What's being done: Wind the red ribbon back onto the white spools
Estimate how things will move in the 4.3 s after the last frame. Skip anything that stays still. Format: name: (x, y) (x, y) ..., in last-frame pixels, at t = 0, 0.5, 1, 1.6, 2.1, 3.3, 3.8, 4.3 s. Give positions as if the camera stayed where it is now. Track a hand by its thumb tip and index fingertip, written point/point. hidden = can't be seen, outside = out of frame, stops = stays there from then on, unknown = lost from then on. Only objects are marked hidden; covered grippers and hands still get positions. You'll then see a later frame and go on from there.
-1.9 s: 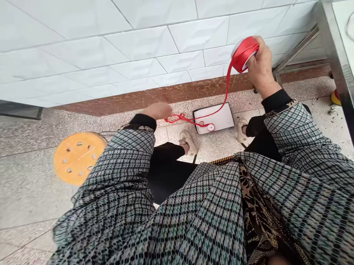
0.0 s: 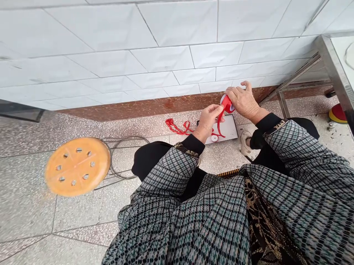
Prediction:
white spool of red ribbon: (227, 103) (226, 106) (228, 104) (232, 96) (231, 97) (224, 100) (223, 101) (222, 105)
left hand: (226, 103)/(223, 111) (225, 108)/(219, 111) (227, 109)/(223, 110) (227, 113)/(226, 115) (225, 106)/(225, 113) (227, 108)/(220, 97) (224, 109)/(214, 92) (224, 117)/(218, 96)
right hand: (231, 96)/(224, 95) (229, 99)/(221, 99) (231, 97)/(224, 95) (234, 94)/(229, 91) (227, 95)/(229, 98) (216, 102)/(216, 103) (215, 101)/(212, 102) (215, 108)/(212, 99)

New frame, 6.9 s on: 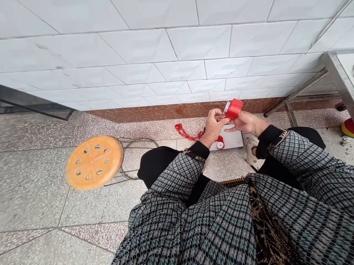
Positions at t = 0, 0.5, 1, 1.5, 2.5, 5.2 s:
white spool of red ribbon: (233, 109) (232, 113) (230, 117) (233, 108) (236, 111) (248, 90)
left hand: (229, 119)/(224, 114) (230, 126)/(228, 103) (229, 127)/(227, 109) (230, 120)/(227, 116) (230, 122)/(230, 119) unknown

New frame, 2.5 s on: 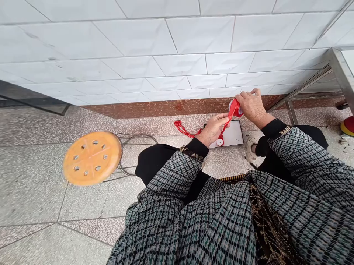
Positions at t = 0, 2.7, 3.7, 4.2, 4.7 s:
white spool of red ribbon: (236, 107) (250, 87) (232, 98) (238, 93) (243, 88)
right hand: (240, 100)/(235, 102) (258, 79)/(251, 79) (235, 91)/(229, 92) (243, 91)/(237, 87) (239, 87)/(237, 89)

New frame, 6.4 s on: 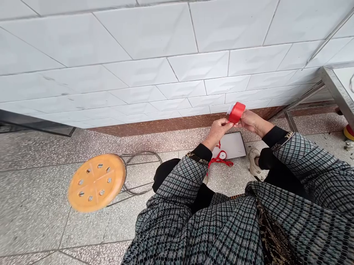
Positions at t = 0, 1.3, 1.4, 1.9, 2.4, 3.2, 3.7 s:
white spool of red ribbon: (236, 113) (235, 118) (235, 118) (237, 114) (238, 115) (237, 119) (237, 120)
left hand: (236, 122)/(231, 127) (238, 127)/(232, 110) (238, 125)/(233, 111) (235, 121)/(231, 123) (234, 120)/(230, 125) (230, 129)/(229, 126) (231, 122)/(227, 127)
right hand: (226, 114)/(232, 115) (231, 121)/(230, 113) (235, 116)/(232, 109) (240, 111)/(238, 107) (244, 110)/(240, 107) (241, 111)/(240, 111) (241, 113)/(240, 113)

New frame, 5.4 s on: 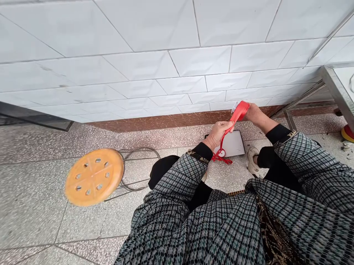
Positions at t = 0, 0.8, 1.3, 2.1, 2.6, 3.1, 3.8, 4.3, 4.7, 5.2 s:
white spool of red ribbon: (241, 111) (238, 113) (237, 115) (233, 114) (240, 107) (244, 108) (236, 114) (235, 115) (233, 119) (237, 113)
left hand: (235, 121)/(230, 133) (239, 121)/(229, 133) (236, 121)/(229, 129) (233, 118)/(226, 128) (234, 122)/(232, 126) (234, 127)/(231, 135) (236, 123)/(226, 132) (236, 126)/(230, 107) (235, 127)/(231, 111) (233, 123)/(228, 122)
right hand: (233, 109)/(236, 110) (226, 114)/(233, 117) (224, 116)/(229, 118) (232, 113)/(231, 105) (244, 104)/(241, 100) unknown

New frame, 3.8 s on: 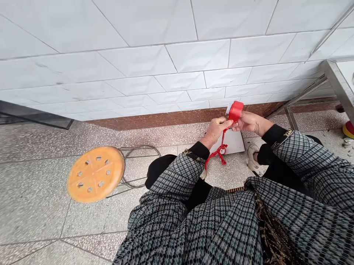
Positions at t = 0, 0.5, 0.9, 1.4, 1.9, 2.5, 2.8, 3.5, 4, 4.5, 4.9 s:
left hand: (235, 120)/(226, 129) (235, 123)/(229, 103) (234, 124)/(231, 108) (232, 120)/(228, 119) (233, 117)/(230, 118) (232, 119)/(230, 117) (234, 120)/(228, 121) (229, 123)/(227, 127) (235, 123)/(233, 127) (235, 122)/(230, 125) (233, 118)/(231, 127)
right hand: (225, 113)/(230, 117) (224, 116)/(227, 120) (232, 115)/(230, 107) (241, 104)/(237, 99) (237, 107)/(235, 105) (238, 107)/(235, 106) (239, 108)/(235, 108) (245, 103)/(242, 101) (240, 108)/(236, 107) (233, 108)/(234, 109) (231, 111)/(233, 113)

